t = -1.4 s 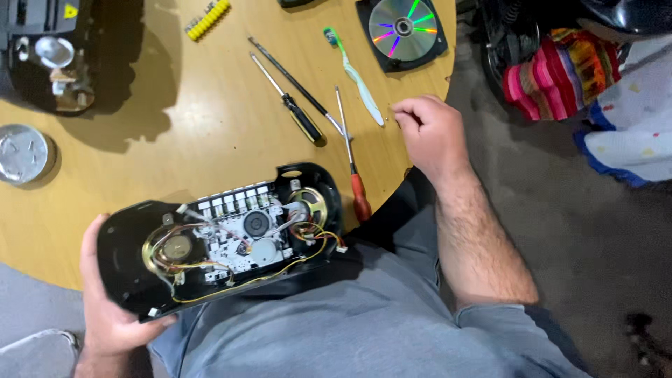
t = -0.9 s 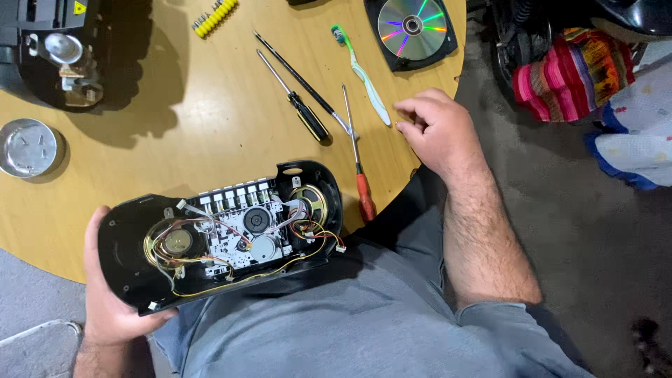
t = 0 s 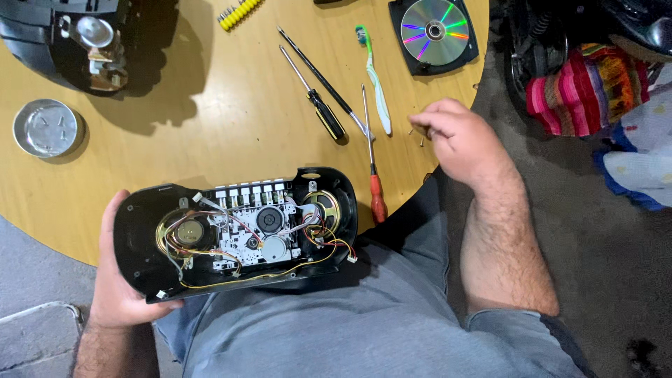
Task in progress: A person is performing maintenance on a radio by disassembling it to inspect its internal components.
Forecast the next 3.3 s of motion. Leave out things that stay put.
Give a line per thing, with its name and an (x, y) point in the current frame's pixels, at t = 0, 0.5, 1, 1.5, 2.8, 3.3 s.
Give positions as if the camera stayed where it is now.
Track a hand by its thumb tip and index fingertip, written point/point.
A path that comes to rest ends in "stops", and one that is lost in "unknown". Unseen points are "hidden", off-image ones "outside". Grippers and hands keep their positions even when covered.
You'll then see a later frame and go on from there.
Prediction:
black radio front housing with speakers and cassette mechanism: (236, 233) (239, 234) (246, 230) (208, 246) (200, 240) outside
left hand: (179, 302)/(125, 193) (180, 301)/(128, 192) (187, 299)/(129, 194) (174, 310)/(104, 208) (166, 314)/(86, 239) (92, 313)/outside
right hand: (438, 132)/(411, 123) (419, 141)/(413, 130) (418, 132)/(419, 137) (220, 134)/(224, 131) (431, 156)/(438, 153) (391, 196)/(392, 190)

